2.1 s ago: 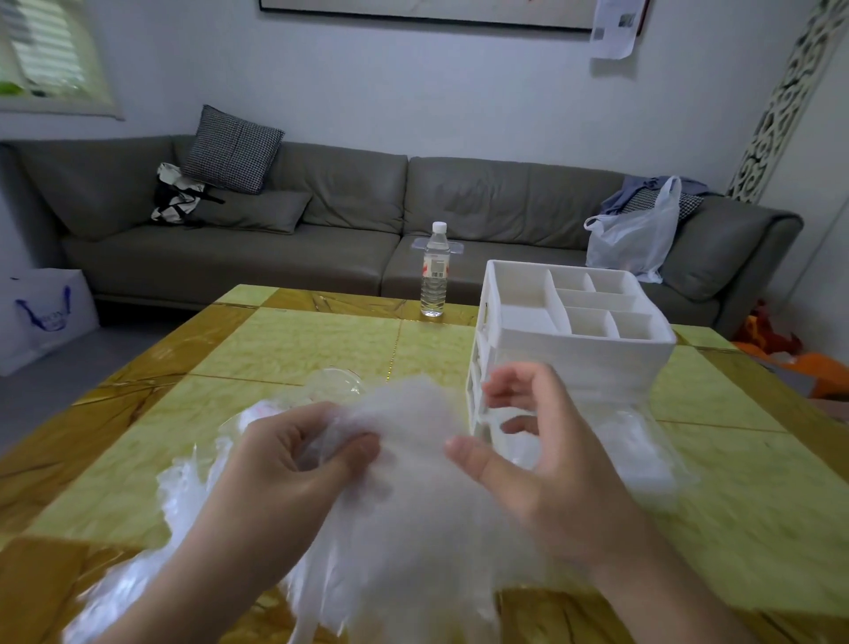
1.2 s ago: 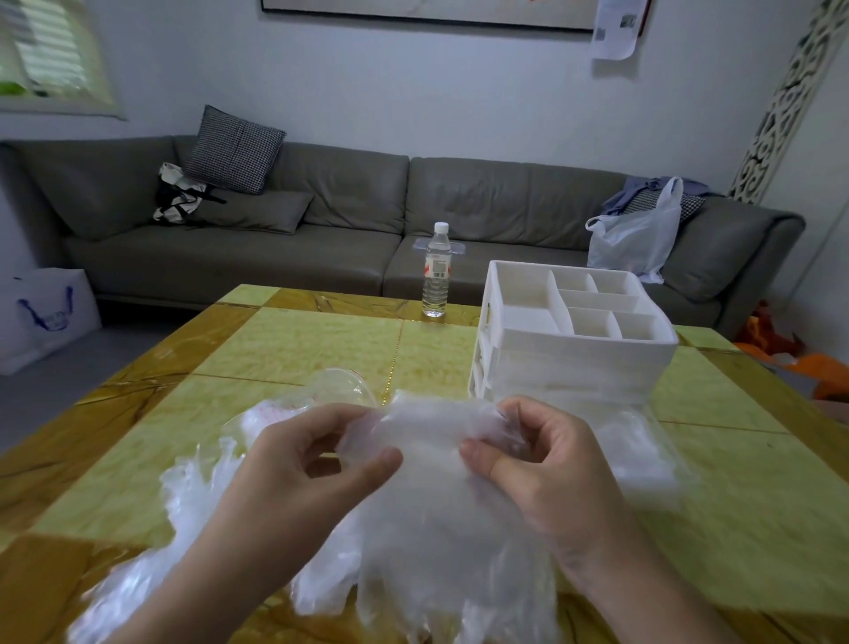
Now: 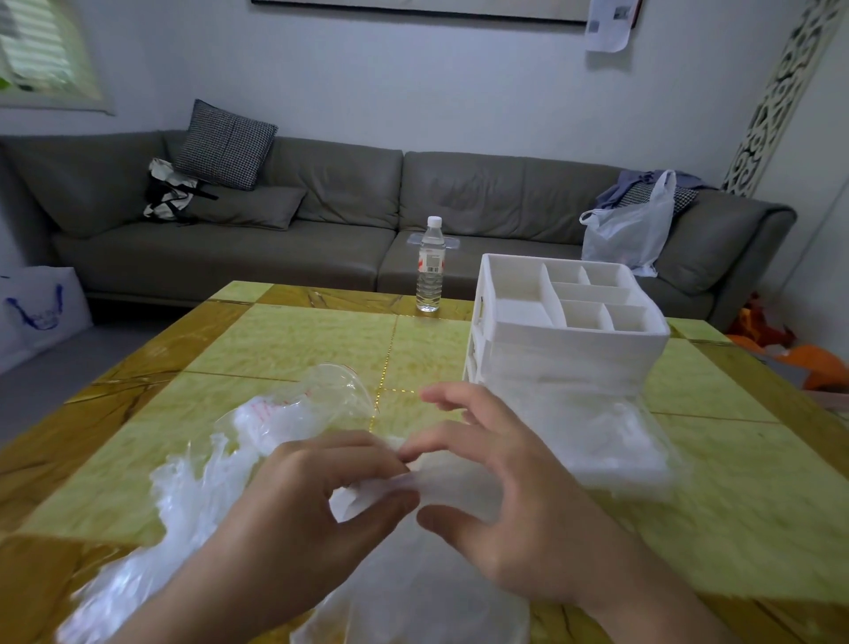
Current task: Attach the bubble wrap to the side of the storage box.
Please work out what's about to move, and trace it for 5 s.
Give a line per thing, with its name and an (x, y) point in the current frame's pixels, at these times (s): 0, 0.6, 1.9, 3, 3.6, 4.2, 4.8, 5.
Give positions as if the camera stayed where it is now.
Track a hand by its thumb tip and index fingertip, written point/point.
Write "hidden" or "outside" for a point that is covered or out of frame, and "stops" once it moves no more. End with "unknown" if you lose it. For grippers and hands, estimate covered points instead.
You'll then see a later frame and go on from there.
bunch of clear plastic gloves: (431, 538) (440, 532) (403, 499) (374, 415) (357, 413) (461, 521) (448, 452) (417, 469)
left hand: (411, 496)/(414, 498) (404, 487)/(403, 490) (353, 439)/(347, 471) (321, 395)/(320, 409) (303, 389)/(307, 401) (382, 485)/(392, 485) (403, 504)/(414, 493) (428, 565)/(447, 546)
right hand: (415, 510)/(399, 466) (442, 458)/(466, 469) (445, 503)/(457, 500) (396, 484)/(405, 478) (468, 460)/(474, 455) (468, 436)/(508, 468) (438, 407)/(412, 453) (443, 452)/(467, 473)

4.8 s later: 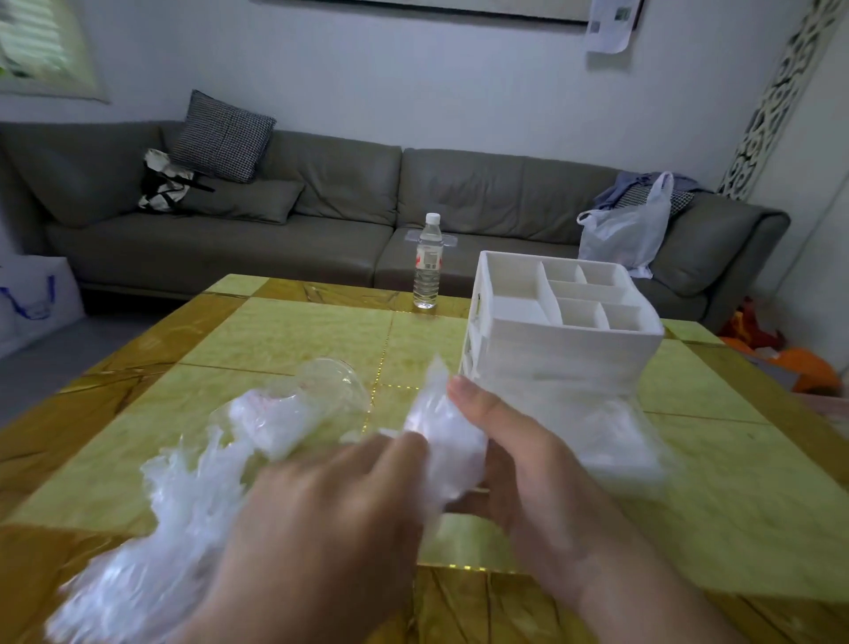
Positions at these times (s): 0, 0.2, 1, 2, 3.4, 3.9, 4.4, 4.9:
bunch of clear plastic gloves: (444, 445) (413, 462) (457, 491) (599, 413) (556, 449) (562, 434) (554, 436) (549, 434)
left hand: (399, 496)/(409, 486) (422, 557)/(441, 538) (463, 493)/(448, 365) (579, 403)/(596, 400) (571, 446)/(561, 418) (567, 459)/(561, 411) (543, 435)/(560, 416) (542, 447)/(542, 432)
right hand: (435, 400)/(409, 446) (439, 445)/(462, 467) (469, 459)/(466, 494) (623, 406)/(628, 419) (599, 374)/(606, 380) (560, 446)/(548, 394) (526, 439)/(517, 413) (525, 442)/(518, 404)

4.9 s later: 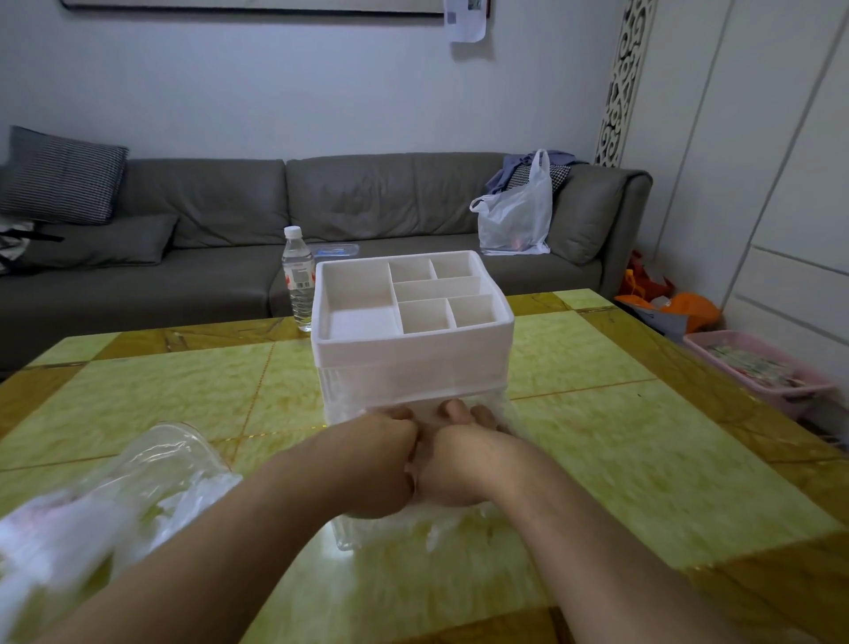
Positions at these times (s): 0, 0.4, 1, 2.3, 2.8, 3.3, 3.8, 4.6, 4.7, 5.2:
bunch of clear plastic gloves: (418, 458) (424, 463) (429, 449) (431, 454) (421, 447) (423, 448) (437, 442) (428, 449) (433, 448) (420, 437)
left hand: (408, 478)/(411, 458) (412, 464)/(418, 446) (432, 472)/(407, 486) (425, 483)/(412, 420) (393, 479)/(387, 438) (405, 463)/(425, 414) (402, 457)/(404, 439) (384, 449)/(416, 431) (390, 451)/(417, 446) (424, 465)/(402, 486)
right hand: (386, 479)/(388, 428) (417, 473)/(398, 437) (423, 465)/(407, 423) (417, 474)/(416, 435) (417, 469)/(392, 412) (424, 451)/(428, 404) (457, 446)/(450, 448) (465, 445)/(440, 422) (485, 442)/(455, 428) (440, 464)/(441, 482)

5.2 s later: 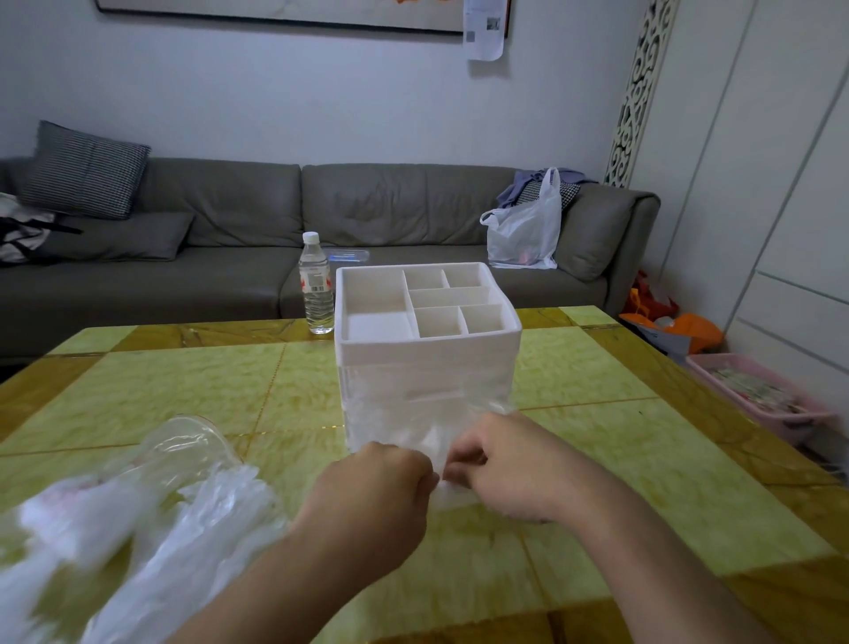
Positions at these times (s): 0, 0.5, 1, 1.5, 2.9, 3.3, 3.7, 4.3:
bunch of clear plastic gloves: (431, 441) (445, 449) (431, 440) (424, 438) (438, 442) (435, 456) (264, 521) (264, 521)
bunch of clear plastic gloves: (192, 544) (192, 544) (192, 544) (192, 544) (192, 544) (192, 544) (192, 544) (175, 536)
left hand: (435, 468)/(412, 486) (429, 465)/(411, 466) (378, 510)/(412, 475) (374, 506)/(416, 461) (389, 522)/(398, 438) (413, 520)/(425, 433) (116, 533)/(122, 542) (153, 565)/(108, 591)
right hand: (449, 467)/(449, 485) (430, 491)/(465, 502) (493, 506)/(446, 471) (395, 431)/(356, 420) (443, 462)/(434, 440) (462, 446)/(450, 425) (407, 446)/(379, 470) (144, 614)/(214, 613)

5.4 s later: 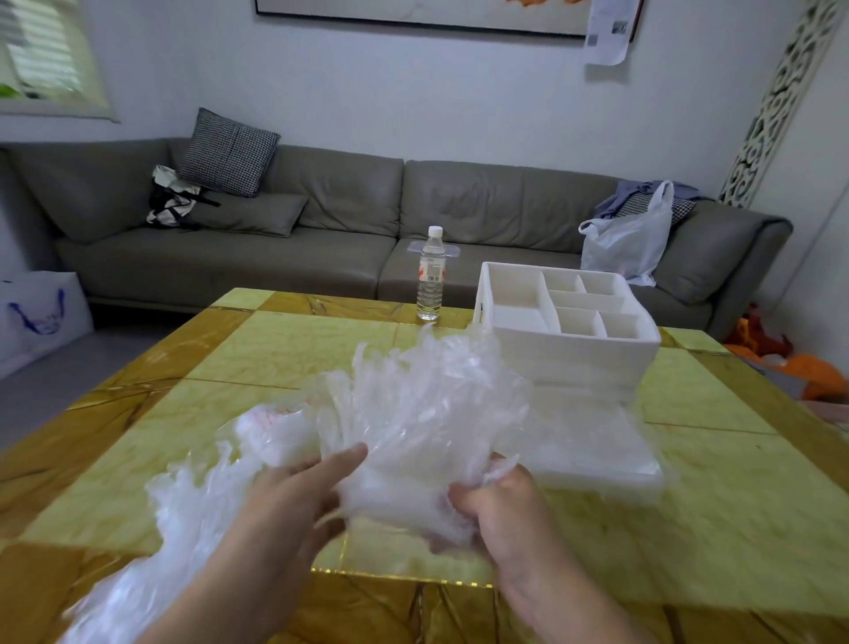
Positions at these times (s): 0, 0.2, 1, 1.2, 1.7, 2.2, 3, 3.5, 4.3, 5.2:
bunch of clear plastic gloves: (418, 438) (405, 452) (392, 483) (395, 484) (392, 464) (335, 472) (342, 535) stops
single clear plastic glove: hidden hidden hidden hidden hidden (436, 431) (417, 484) (425, 482) (436, 486) (411, 511)
left hand: (372, 457)/(364, 459) (418, 527)/(413, 504) (360, 463)/(370, 468) (378, 446)/(374, 461) (362, 479)/(351, 500) (316, 494)/(298, 498) (422, 498)/(419, 519) (385, 474)/(398, 494) (412, 522)/(413, 536) (392, 535)/(402, 543)
right hand: (448, 506)/(425, 477) (433, 494)/(440, 494) (459, 471)/(446, 495) (460, 451)/(451, 483) (455, 496)/(455, 505) (480, 489)/(461, 502) (430, 482)/(452, 508) (456, 467)/(452, 479) (545, 415)/(511, 444) (452, 513)/(422, 469)

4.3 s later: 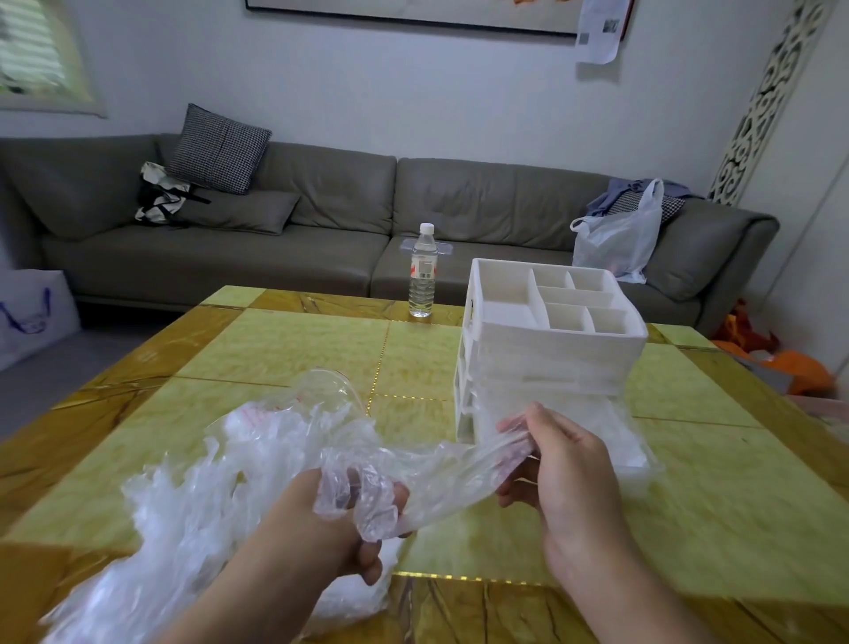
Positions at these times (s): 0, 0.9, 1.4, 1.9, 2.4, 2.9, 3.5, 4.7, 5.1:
bunch of clear plastic gloves: (312, 471) (312, 471) (312, 471) (312, 471) (312, 471) (312, 471) (312, 471) (326, 515) (329, 524)
single clear plastic glove: (424, 481) (399, 506) (436, 504) (433, 491) (424, 519) (333, 444) (336, 491) hidden hidden
left hand: (400, 516)/(401, 529) (380, 529)/(390, 537) (404, 544)/(390, 553) (390, 525)/(379, 534) (365, 463)/(383, 484) (260, 428)/(280, 438) (269, 460)/(282, 480) (362, 589)/(348, 528) (368, 615)/(339, 491)
right hand: (533, 409)/(499, 438) (440, 507)/(410, 464) (513, 398)/(489, 439) (512, 425)/(505, 421) (506, 416)/(482, 428) (412, 479)/(418, 518) (388, 485)/(375, 523) (421, 500)/(402, 491) (362, 561)/(350, 497)

